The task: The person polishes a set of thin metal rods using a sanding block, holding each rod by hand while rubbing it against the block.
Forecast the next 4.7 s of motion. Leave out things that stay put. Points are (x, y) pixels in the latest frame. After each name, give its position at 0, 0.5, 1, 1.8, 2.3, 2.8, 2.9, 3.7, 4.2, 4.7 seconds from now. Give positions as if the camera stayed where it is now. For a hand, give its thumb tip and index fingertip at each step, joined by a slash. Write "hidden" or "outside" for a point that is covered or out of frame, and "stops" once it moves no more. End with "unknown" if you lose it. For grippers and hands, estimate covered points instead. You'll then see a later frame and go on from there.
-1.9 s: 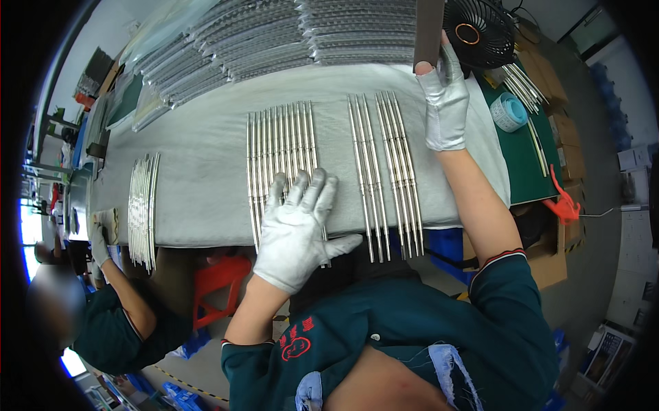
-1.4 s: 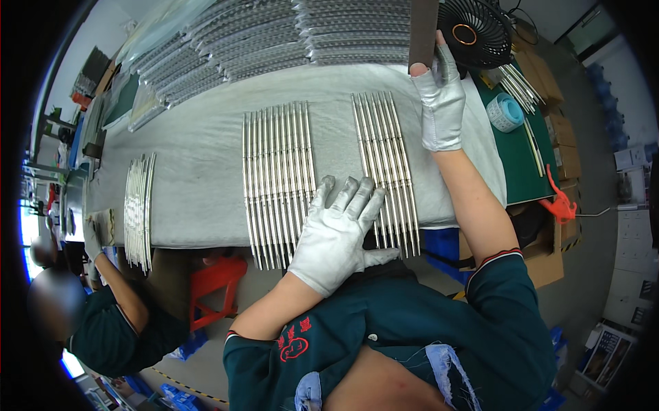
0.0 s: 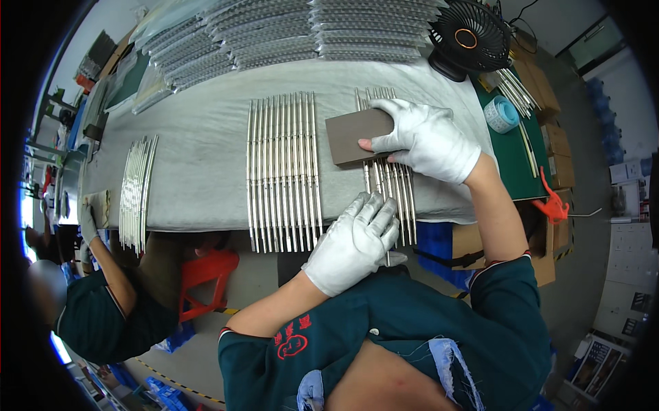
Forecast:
brown sanding block: (359, 137) (380, 127) (428, 108) (398, 129) (374, 146) (397, 155) (381, 157) (376, 140) (375, 146) (372, 161)
bunch of about seven metal rods: (387, 173) (386, 170) (387, 168) (389, 169) (388, 173) (388, 183) (389, 186) (385, 171) (386, 174) (389, 188)
right hand: (396, 158)/(370, 143) (406, 150)/(378, 135) (450, 139)/(429, 109) (418, 154)/(392, 133) (412, 169)/(384, 148) (427, 182)/(397, 158) (422, 184)/(393, 162) (410, 164)/(384, 141) (407, 174)/(380, 149) (410, 185)/(382, 163)

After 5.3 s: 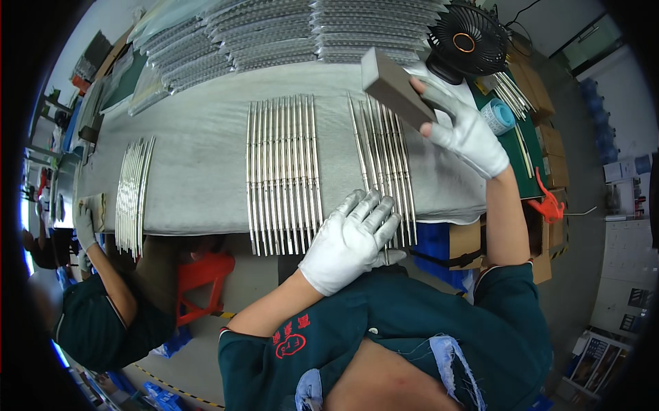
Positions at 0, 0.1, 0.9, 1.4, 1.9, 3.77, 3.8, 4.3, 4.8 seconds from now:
brown sanding block: (396, 90) (367, 70) (340, 64) (371, 25) (378, 34) (282, 47) (277, 51) (274, 61) (313, 55)
bunch of about six metal rods: (301, 173) (301, 173) (301, 173) (302, 171) (322, 167) (335, 172) stops
bunch of about five metal rods: (265, 176) (265, 176) (265, 176) (265, 176) (265, 176) (308, 171) (309, 169) (308, 173) (311, 175)
left hand: (397, 259)/(394, 212) (393, 259)/(393, 209) (423, 262)/(433, 209) (357, 247)/(328, 177) (379, 264)/(364, 188) (328, 231)/(293, 176) (329, 229)/(295, 176) (331, 235)/(305, 180) (330, 234)/(302, 180)
right hand: (419, 139)/(407, 93) (386, 102)/(378, 67) (362, 70)/(350, 71) (406, 54)/(365, 44) (412, 55)/(379, 47) (318, 46)/(306, 50) (305, 51)/(296, 55) (303, 54)/(291, 66) (345, 58)/(319, 65)

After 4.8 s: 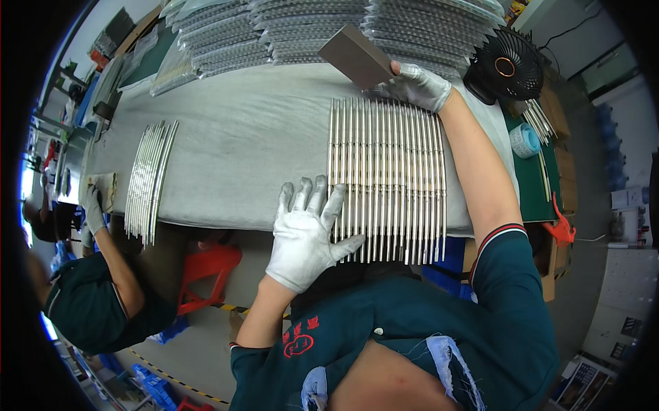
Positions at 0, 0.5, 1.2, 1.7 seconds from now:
brown sanding block: (357, 58) (408, 39) (281, 83) (313, 81)
bunch of about five metal rods: (347, 179) (347, 178) (321, 186) (337, 189)
left hand: (358, 239)/(336, 182) (369, 254)/(357, 186) (346, 267)/(337, 199) (371, 272)/(379, 221)
right hand: (392, 65)/(360, 68) (431, 70)/(409, 52) (300, 67)/(286, 92) (339, 67)/(317, 85)

